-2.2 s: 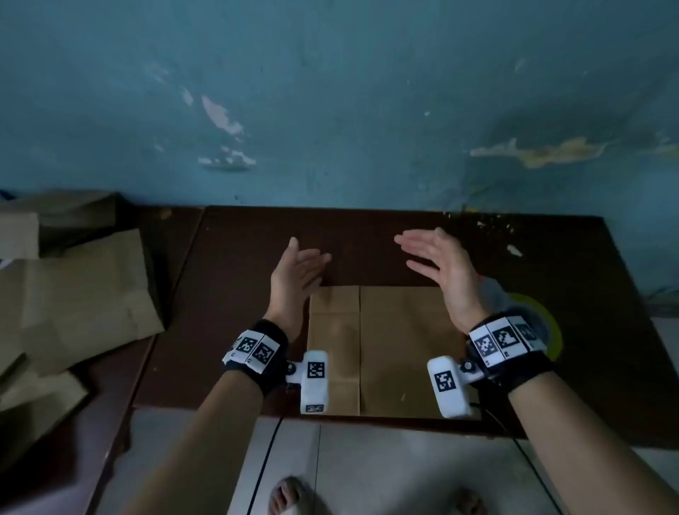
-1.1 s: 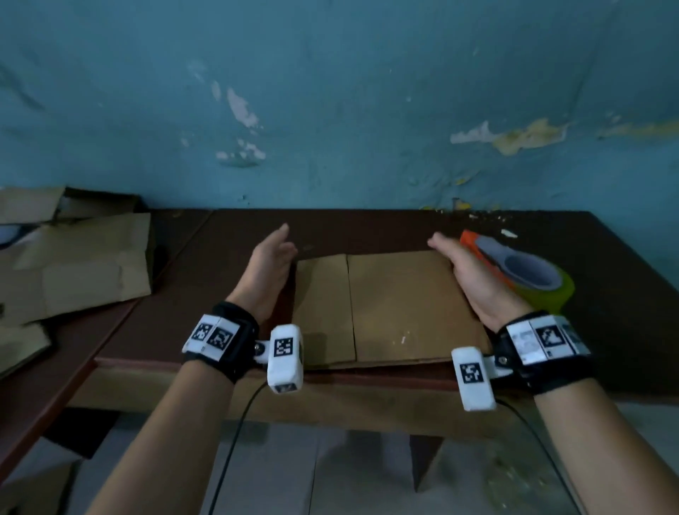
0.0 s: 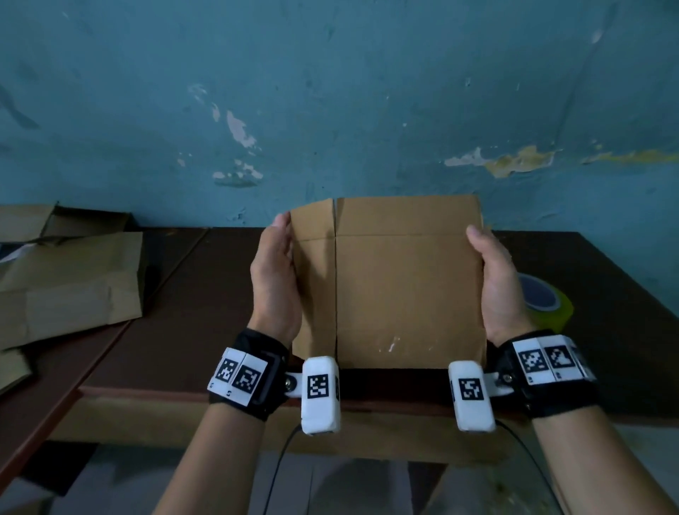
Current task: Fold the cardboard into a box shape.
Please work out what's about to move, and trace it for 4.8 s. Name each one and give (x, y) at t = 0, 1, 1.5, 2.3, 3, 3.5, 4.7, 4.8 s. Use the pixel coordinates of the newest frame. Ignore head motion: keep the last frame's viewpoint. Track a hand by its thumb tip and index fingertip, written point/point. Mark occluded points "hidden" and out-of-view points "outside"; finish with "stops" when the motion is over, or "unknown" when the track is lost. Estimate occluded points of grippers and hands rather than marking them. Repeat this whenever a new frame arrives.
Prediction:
brown cardboard box: (386, 282) (401, 277) (395, 276) (398, 276) (395, 274) (401, 275) stops
left hand: (285, 221)/(309, 219) (315, 195)/(330, 199) (322, 215)/(331, 208) (330, 224)/(354, 198) (311, 190)/(374, 214) (345, 244)/(362, 223) (348, 246)/(365, 208) (349, 244)/(365, 209)
right hand: (467, 228)/(444, 217) (500, 219)/(477, 192) (489, 227)/(472, 199) (483, 222)/(466, 206) (500, 224)/(477, 197) (508, 225)/(477, 201) (488, 233)/(445, 221) (491, 228)/(440, 222)

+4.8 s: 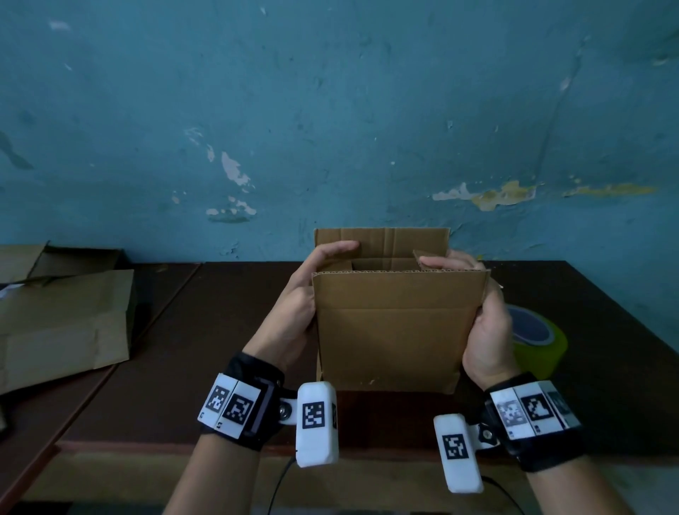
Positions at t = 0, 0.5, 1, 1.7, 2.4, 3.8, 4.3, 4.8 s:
orange tape dispenser with yellowish tape roll: (529, 338) (529, 338) (529, 338) (529, 338) (529, 338) (529, 338) (529, 338) (511, 337)
left hand: (342, 283)/(357, 248) (339, 265)/(356, 260) (344, 284)/(351, 257) (340, 280)/(309, 242) (343, 284)/(333, 255) (335, 272)/(324, 258) (337, 272)/(341, 257) (337, 270)/(340, 256)
right hand: (480, 267)/(431, 262) (474, 270)/(442, 262) (491, 264)/(443, 256) (454, 266)/(443, 260) (447, 276)/(440, 253) (438, 272)/(439, 269) (464, 261)/(450, 257) (494, 288)/(497, 282)

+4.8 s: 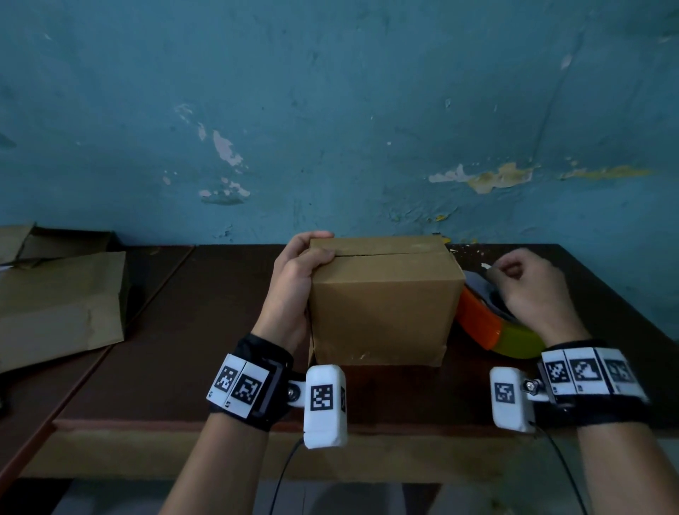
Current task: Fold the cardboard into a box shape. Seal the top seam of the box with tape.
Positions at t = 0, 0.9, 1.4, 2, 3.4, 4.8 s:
orange tape dispenser with yellowish tape roll: (503, 316) (513, 212) (418, 202) (411, 198) (379, 203) (377, 209)
left hand: (332, 250)/(335, 237) (331, 250)/(336, 237) (335, 253)/(341, 238) (338, 250)/(344, 233) (285, 219)/(313, 223) (283, 252)/(293, 256)
right hand: (488, 269)/(491, 263) (523, 181)/(527, 194) (469, 166)/(446, 180) (409, 217)/(439, 167) (399, 222)/(404, 184) (399, 228)/(403, 199)

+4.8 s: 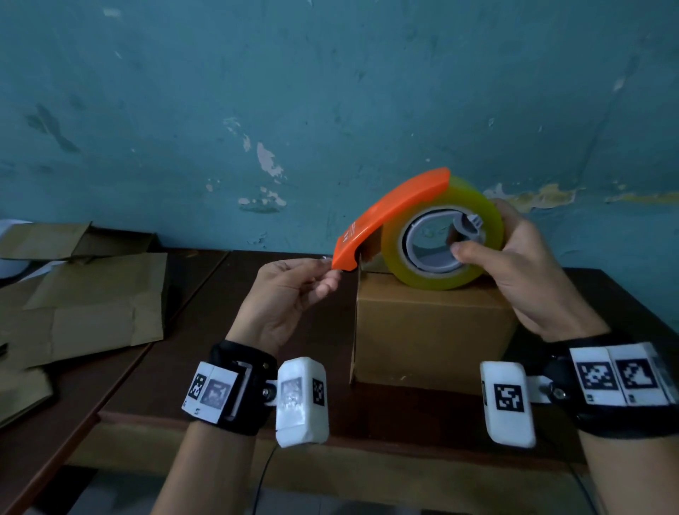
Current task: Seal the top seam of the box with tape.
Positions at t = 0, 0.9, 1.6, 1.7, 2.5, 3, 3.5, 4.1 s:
left hand: (326, 264)/(336, 269) (335, 293)/(342, 295) (351, 299)/(350, 312) (349, 297)/(350, 312) (325, 249)/(344, 247) (377, 251)/(373, 239) (394, 283)/(378, 250) (413, 286)/(376, 248)
right hand: (446, 247)/(453, 219) (457, 248)/(464, 219) (456, 249)/(461, 221) (455, 249)/(461, 222) (455, 247)/(460, 223) (455, 248)/(455, 223) (436, 262)/(444, 217) (447, 248)/(454, 212)

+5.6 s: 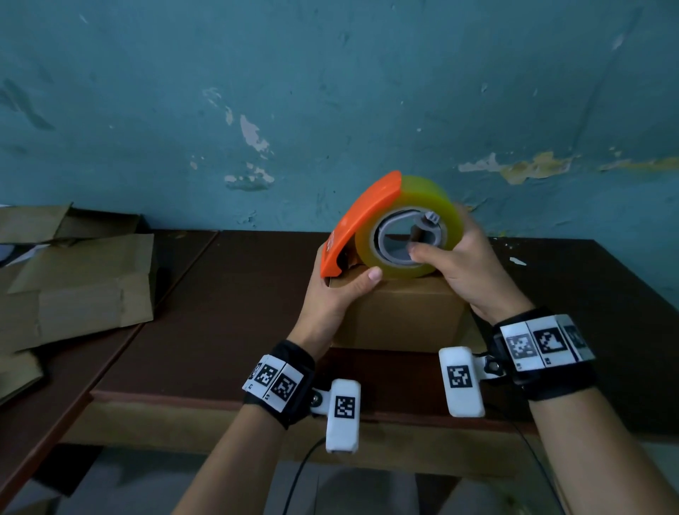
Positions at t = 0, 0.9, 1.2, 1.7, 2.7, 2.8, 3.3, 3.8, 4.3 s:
orange tape dispenser with yellowish tape roll: (399, 226) (407, 226) (413, 225) (428, 225) (429, 224) (428, 225) (431, 224) (429, 225) (435, 225)
left hand: (379, 273)/(350, 239) (371, 281)/(350, 246) (371, 281)/(350, 246) (371, 281)/(352, 246) (377, 281)/(353, 243) (377, 281)/(353, 243) (323, 244)/(351, 248) (350, 257)/(353, 246) (346, 255)/(351, 246)
right hand: (407, 248)/(415, 214) (422, 248)/(424, 215) (429, 247)/(429, 213) (443, 250)/(444, 212) (432, 249)/(440, 223) (436, 252)/(439, 227) (438, 251)/(442, 229) (440, 251)/(440, 230) (450, 247)/(453, 230)

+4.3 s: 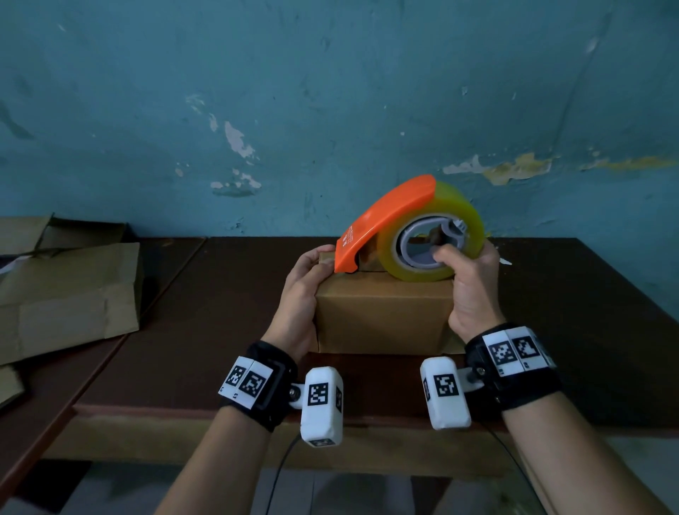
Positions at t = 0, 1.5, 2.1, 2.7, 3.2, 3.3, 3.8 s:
orange tape dispenser with yellowish tape roll: (418, 228) (433, 229) (425, 227) (439, 225) (448, 225) (448, 224) (438, 228)
left hand: (332, 260)/(337, 250) (343, 255)/(340, 249) (350, 254)/(340, 249) stops
right hand: (433, 249)/(435, 233) (446, 253)/(449, 236) (430, 249)/(433, 229) (449, 248)/(453, 232) (460, 249)/(462, 232) (459, 250)/(460, 233) (452, 252)/(457, 245)

